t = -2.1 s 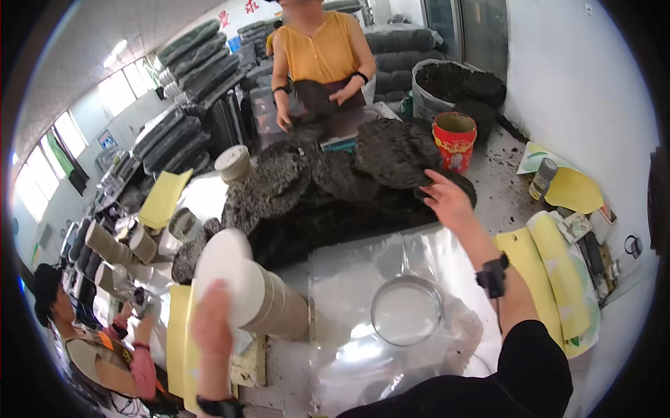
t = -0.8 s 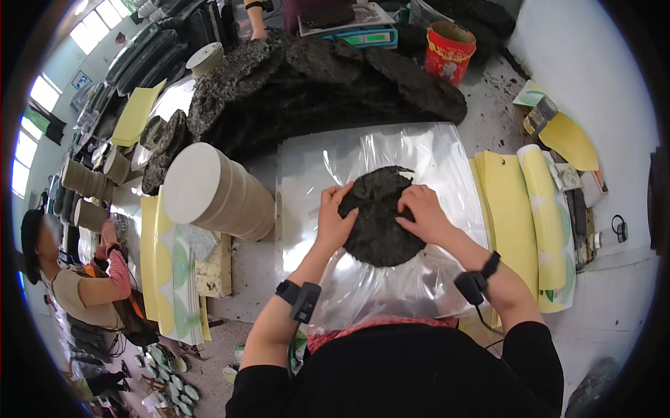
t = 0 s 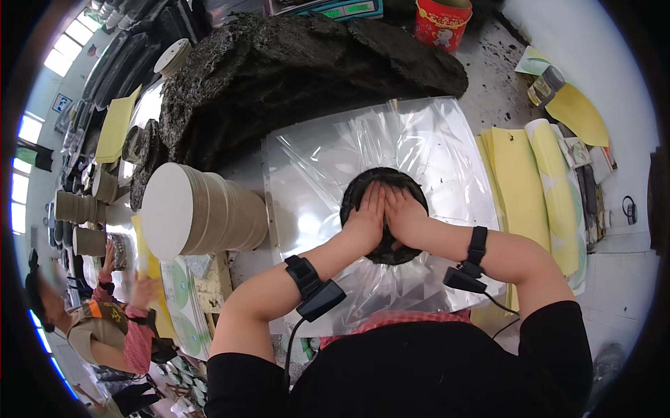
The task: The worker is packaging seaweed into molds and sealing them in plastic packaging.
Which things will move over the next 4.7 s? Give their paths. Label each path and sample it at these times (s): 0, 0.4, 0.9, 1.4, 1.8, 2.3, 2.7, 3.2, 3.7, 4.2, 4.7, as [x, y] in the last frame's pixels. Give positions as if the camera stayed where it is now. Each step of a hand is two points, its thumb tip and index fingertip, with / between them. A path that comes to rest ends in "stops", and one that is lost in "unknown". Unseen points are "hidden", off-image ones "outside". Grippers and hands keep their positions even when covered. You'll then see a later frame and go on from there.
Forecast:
clear plastic wrapping sheet: [382, 214] [382, 214] [382, 214] [381, 216] [393, 202] [404, 198] [407, 198] [376, 202] [386, 207] [384, 216] [383, 211]
left hand: [378, 221]/[379, 189] [376, 229]/[378, 180] [328, 172]/[325, 162] [310, 266]/[308, 246] [394, 248]/[379, 244] [406, 229]/[387, 236] [398, 243]/[384, 238] [371, 263]/[369, 238] [376, 217]/[341, 180] [375, 220]/[377, 198] [391, 227]/[392, 195]
right hand: [398, 245]/[386, 192] [396, 233]/[381, 187] [395, 239]/[371, 191] [393, 233]/[369, 186] [413, 238]/[414, 231] [455, 239]/[450, 218] [435, 280]/[430, 260] [397, 226]/[395, 217] [382, 228]/[386, 184] [384, 217]/[381, 210] [395, 223]/[396, 220]

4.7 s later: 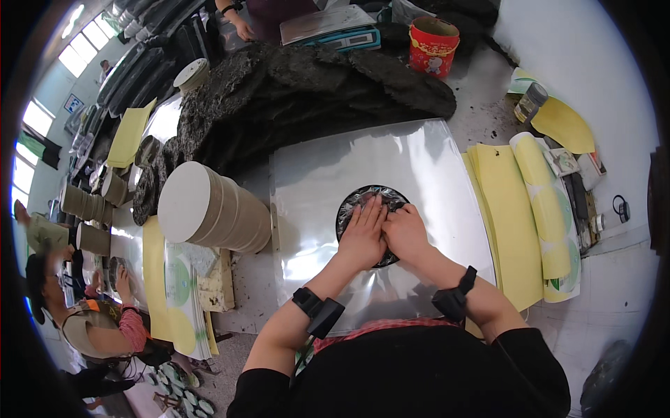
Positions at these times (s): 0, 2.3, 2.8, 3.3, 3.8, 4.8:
metal ring mold: [376, 226] [376, 226] [376, 226] [390, 253] [355, 251] [355, 251]
dark round seaweed cake: [376, 226] [365, 235] [365, 235] [383, 270] hidden hidden
clear plastic wrapping sheet: [376, 222] [365, 235] [365, 235] [383, 270] hidden hidden
round green and white label: hidden [379, 230] [368, 228] [399, 225] hidden hidden
left hand: [383, 237]/[384, 207] [384, 237]/[376, 207] [381, 226]/[361, 196] [375, 200]/[372, 199] [319, 201]/[319, 198] [294, 281]/[283, 278]
right hand: [387, 234]/[389, 232] [365, 239]/[371, 203] [372, 240]/[365, 206] [366, 244]/[359, 220] [339, 325]/[326, 317] [458, 221]/[475, 202]

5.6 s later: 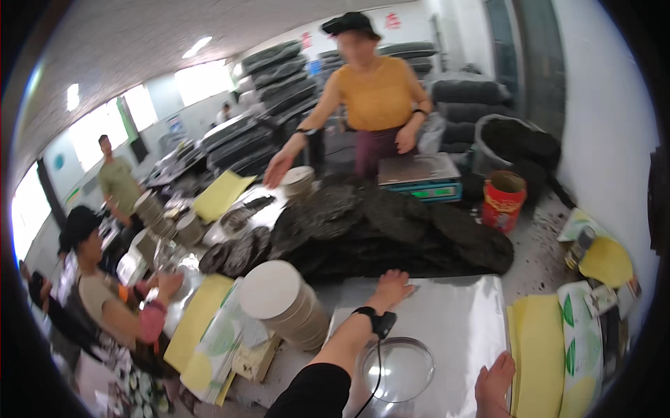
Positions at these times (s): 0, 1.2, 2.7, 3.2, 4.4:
clear plastic wrapping sheet: [421, 353] [421, 353] [421, 353] [421, 353] [397, 350]
left hand: [411, 288]/[406, 278] [313, 396]/[304, 380] unknown
right hand: [487, 371]/[507, 354] [495, 397]/[501, 382] [488, 351]/[487, 345] [481, 354]/[483, 349] [480, 351]/[482, 350]

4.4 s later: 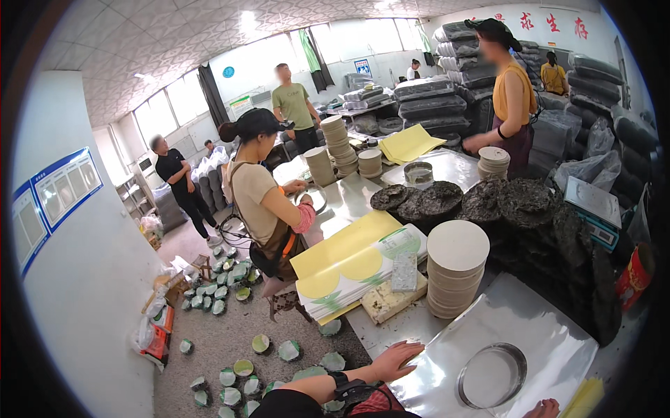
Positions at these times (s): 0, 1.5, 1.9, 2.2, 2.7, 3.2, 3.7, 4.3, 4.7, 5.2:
metal ring mold: [492, 376] [492, 376] [492, 376] [492, 376] [492, 376] [492, 376] [492, 376] [503, 371] [513, 360] [512, 360]
left hand: [415, 366]/[423, 347] [401, 343]/[409, 330] [248, 370]/[232, 407] [302, 275]/[247, 248] [396, 340]/[414, 356] [353, 402]/outside [434, 373]/[433, 367] [430, 357]/[448, 345] unknown
right hand: [544, 401]/[544, 402] [538, 357]/[537, 354] [538, 355]/[537, 352] [530, 355]/[529, 352] [534, 357]/[533, 354] [534, 356]/[534, 353] [537, 354]/[538, 348] [535, 360]/[540, 347] [543, 361]/[544, 346] [543, 364]/[544, 346]

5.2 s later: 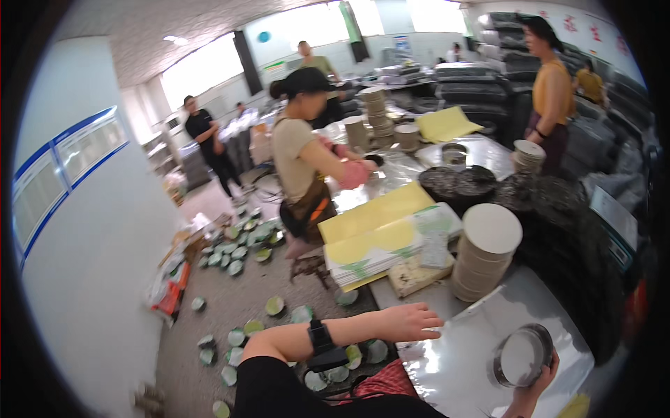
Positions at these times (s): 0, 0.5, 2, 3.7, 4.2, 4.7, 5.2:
metal ring mold: [522, 355] [526, 355] [523, 361] [556, 374] [556, 374] [556, 374] [525, 370]
clear plastic wrapping sheet: [496, 353] [509, 359] [518, 359] hidden [542, 371] [531, 380] [513, 369]
left hand: [422, 337]/[439, 333] [421, 364]/[427, 360] [412, 371]/[428, 368] [416, 371]/[419, 367] [417, 370]/[422, 365] [423, 370]/[430, 367] [412, 363]/[420, 362]
right hand: [546, 367]/[551, 349] [543, 369]/[552, 354] [527, 381]/[547, 361] unknown

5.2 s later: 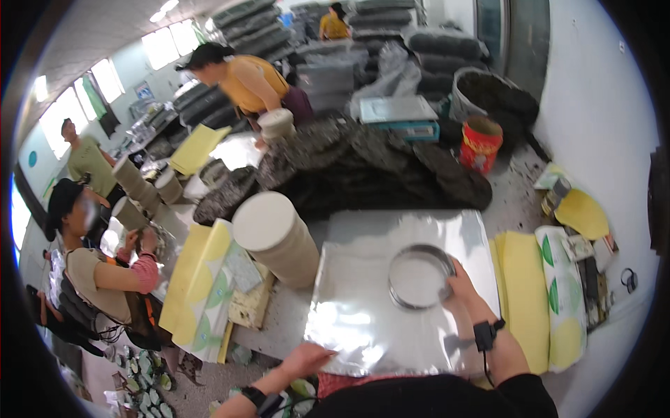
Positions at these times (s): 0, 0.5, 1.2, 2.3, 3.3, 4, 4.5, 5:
metal ring mold: [422, 276] [376, 320] [412, 274] stops
round cardboard disc: [263, 220] [263, 220] [263, 220] [410, 272] hidden hidden hidden hidden
dark round seaweed cake: [455, 176] [455, 176] [455, 176] [496, 237] [413, 277] stops
left hand: [329, 361]/[333, 355] [346, 286]/[347, 288] [335, 337]/[348, 314] [418, 303]/[429, 284] [390, 276]/[389, 254] [399, 316]/[415, 273] [393, 292]/[382, 292] [355, 234]/[349, 223]
right hand: [446, 284]/[444, 256] [402, 324]/[404, 298] [435, 338]/[426, 318] [515, 263]/[509, 253] [427, 287]/[425, 274] [411, 316]/[413, 291] [409, 302]/[395, 265] [409, 308]/[394, 268]

